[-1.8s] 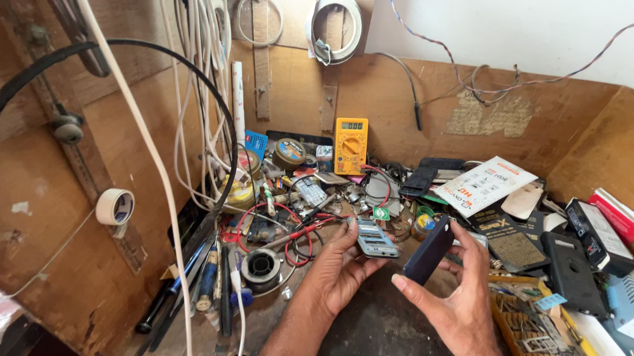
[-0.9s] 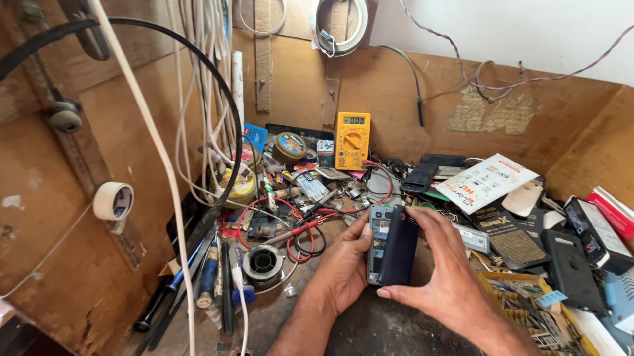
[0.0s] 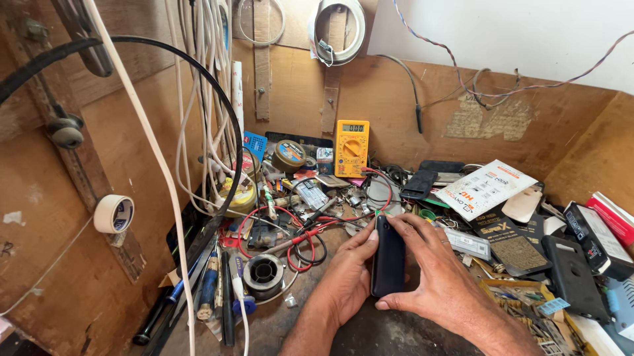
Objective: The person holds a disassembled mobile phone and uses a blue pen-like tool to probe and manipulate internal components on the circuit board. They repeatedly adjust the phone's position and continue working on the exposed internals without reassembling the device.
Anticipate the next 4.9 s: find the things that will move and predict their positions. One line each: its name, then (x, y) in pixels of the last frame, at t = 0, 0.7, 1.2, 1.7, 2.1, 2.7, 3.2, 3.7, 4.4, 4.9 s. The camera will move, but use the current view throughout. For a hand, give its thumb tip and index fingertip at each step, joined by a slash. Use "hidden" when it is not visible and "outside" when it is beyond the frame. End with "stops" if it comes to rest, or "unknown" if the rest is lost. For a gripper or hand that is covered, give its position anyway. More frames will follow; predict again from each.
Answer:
light blue mobile phone body: (379, 255) (373, 248) (378, 252) (379, 253) (380, 252) (388, 252) (377, 239) (375, 238) (377, 240) (381, 252)
dark navy phone back cover: (389, 256) (380, 248) (384, 249) (386, 250) (387, 250) (400, 248) (412, 241) (409, 239) (409, 245) (411, 246)
left hand: (374, 234)/(388, 219) (364, 232)/(370, 213) (379, 238)/(379, 221) (381, 241)/(372, 216) (383, 242)/(374, 216) (385, 240)/(372, 216) (370, 223)/(377, 215) (380, 225)/(382, 213) (381, 241)/(378, 217) (371, 229)/(384, 219)
right hand: (381, 309)/(389, 216) (371, 281)/(395, 246) (404, 278)/(402, 257) (401, 288)/(403, 263) (398, 288)/(403, 265) (413, 276)/(413, 256) (442, 248)/(442, 231) (439, 247)/(443, 240) (428, 248)/(432, 251) (416, 254)/(426, 250)

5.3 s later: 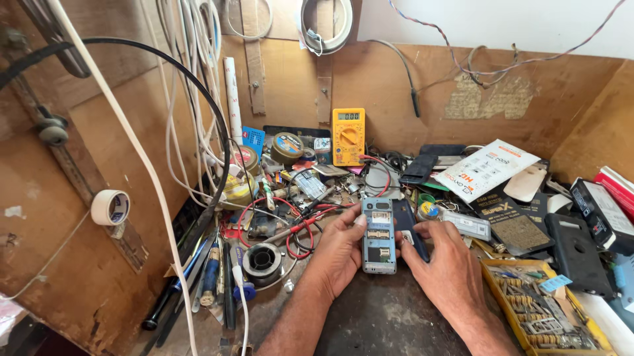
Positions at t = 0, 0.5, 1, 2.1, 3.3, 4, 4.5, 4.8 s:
light blue mobile phone body: (378, 235) (376, 234) (378, 225) (378, 234) (363, 214) (369, 214) (367, 211) (367, 208)
dark navy phone back cover: (408, 229) (403, 208) stops
blue pen-like screwdriver: (187, 270) (187, 270) (187, 270) hidden (439, 225) (449, 230) (442, 228) (433, 215)
left hand: (364, 215)/(377, 203) (368, 216)/(377, 207) (373, 217)/(376, 207) (375, 220)/(378, 210) (362, 222)/(360, 200) (373, 235)/(363, 197) (375, 235)/(358, 193) (374, 231)/(363, 198)
right hand: (405, 244)/(420, 233) (420, 242)/(428, 230) (352, 241)/(357, 229) (187, 292)/(174, 290) (435, 225)/(440, 206) (456, 216)/(460, 207) (447, 214)/(460, 201) (422, 230)/(441, 191)

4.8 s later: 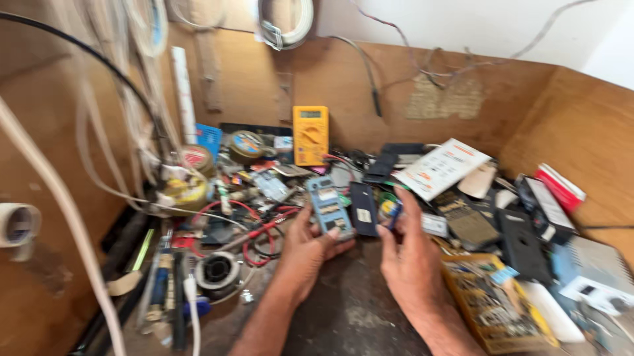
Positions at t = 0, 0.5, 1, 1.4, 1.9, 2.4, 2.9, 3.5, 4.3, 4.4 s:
light blue mobile phone body: (330, 209) (335, 214) (337, 215) (337, 217) (340, 216) (339, 217) (339, 215) (340, 215) stops
blue pen-like screwdriver: (393, 215) (395, 216) (397, 217) (406, 219) (378, 222) (361, 228) (351, 230) (351, 232) (356, 223) (353, 225)
left hand: (337, 233)/(325, 198) (337, 235)/(333, 203) (339, 238)/(338, 207) (337, 232)/(338, 208) (333, 225)/(342, 210) stops
right hand: (383, 230)/(401, 191) (382, 232)/(404, 190) (385, 231)/(407, 188) (392, 225)/(427, 186) (366, 228)/(392, 191) (351, 236)/(371, 200) (347, 236)/(357, 201) (343, 240)/(356, 206) (347, 231)/(360, 197) (352, 222)/(360, 194)

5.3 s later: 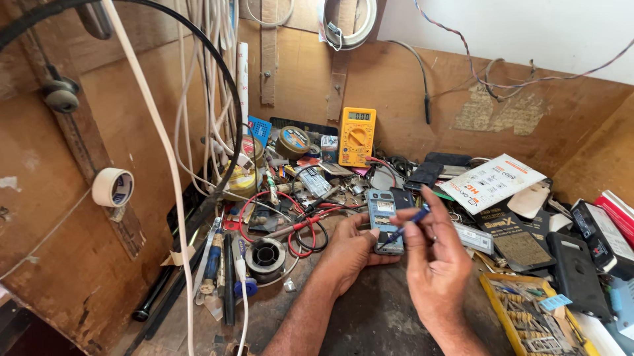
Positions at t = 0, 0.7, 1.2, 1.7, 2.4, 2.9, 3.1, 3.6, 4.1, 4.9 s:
light blue mobile phone body: (384, 222) (383, 221) (382, 221) (372, 217) (371, 218) (374, 222) stops
blue pen-like screwdriver: (405, 226) (407, 227) (417, 225) (445, 222) (435, 224) (428, 226) (423, 225) (421, 226) (429, 229) (429, 231)
left hand: (380, 227)/(384, 215) (380, 228)/(384, 216) (378, 228)/(383, 216) (372, 228)/(370, 212) stops
right hand: (408, 227)/(423, 192) (406, 229)/(427, 193) (408, 232)/(442, 194) (431, 228)/(476, 197) (421, 230)/(459, 199) (415, 230)/(449, 196) (412, 233)/(441, 193) (406, 233)/(432, 198) (420, 230)/(442, 198) (424, 228)/(443, 201)

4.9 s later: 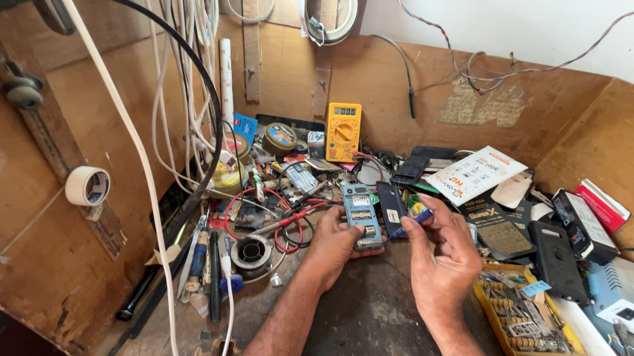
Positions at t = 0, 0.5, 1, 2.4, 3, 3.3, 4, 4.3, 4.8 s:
light blue mobile phone body: (362, 216) (363, 217) (363, 216) (363, 217) (362, 217) (363, 217) (364, 217) (362, 218) (374, 224)
blue pen-like screwdriver: (412, 222) (410, 222) (408, 220) (411, 223) (411, 222) (411, 224) (409, 218) (425, 216) (435, 215)
left hand: (361, 226)/(359, 210) (361, 227)/(360, 211) (362, 227)/(360, 210) (362, 226)/(359, 210) (363, 227)/(362, 212) (363, 227)/(362, 211) (363, 227)/(361, 210) (363, 226)/(365, 213) (375, 240)/(376, 211)
right hand: (408, 220)/(424, 193) (407, 222)/(425, 190) (407, 225)/(426, 191) (408, 222)/(428, 191) (410, 224)/(426, 192) (409, 222)/(426, 193) (397, 225)/(425, 187) (417, 223)/(455, 185) (421, 219)/(474, 186)

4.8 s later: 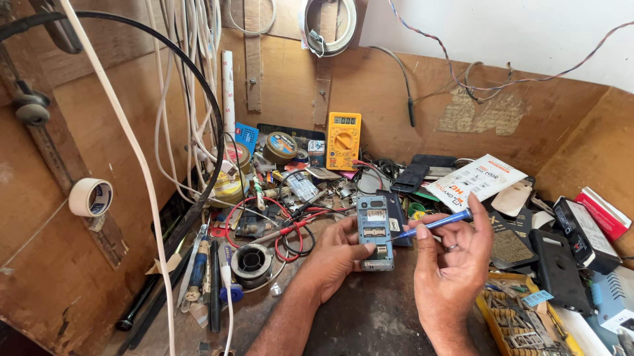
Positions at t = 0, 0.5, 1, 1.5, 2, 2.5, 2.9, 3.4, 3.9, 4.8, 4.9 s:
light blue mobile phone body: (374, 232) (379, 236) (376, 236) (377, 237) (377, 239) (371, 246) (371, 253) (371, 255) (376, 263) stops
blue pen-like screwdriver: (434, 224) (403, 216) (389, 220) (428, 219) (420, 221) (412, 225) (411, 229) (420, 228) (393, 193) (386, 204) (385, 205)
left hand: (375, 249)/(376, 219) (378, 255)/(382, 222) (378, 254)/(382, 227) (375, 251)/(376, 226) (374, 253)/(373, 227) (369, 241)/(360, 214) (366, 228)/(363, 217) (371, 233)/(367, 218) (380, 242)/(379, 221) (380, 248)/(378, 232) (380, 247)/(378, 231)
right hand: (421, 228)/(472, 196) (390, 222)/(425, 187) (380, 228)/(406, 188) (412, 226)/(459, 192) (406, 226)/(441, 193) (400, 236)/(430, 194) (399, 234)/(427, 199) (412, 229)/(441, 199) (387, 196)/(411, 164) (378, 212)/(403, 173) (379, 212)/(402, 173)

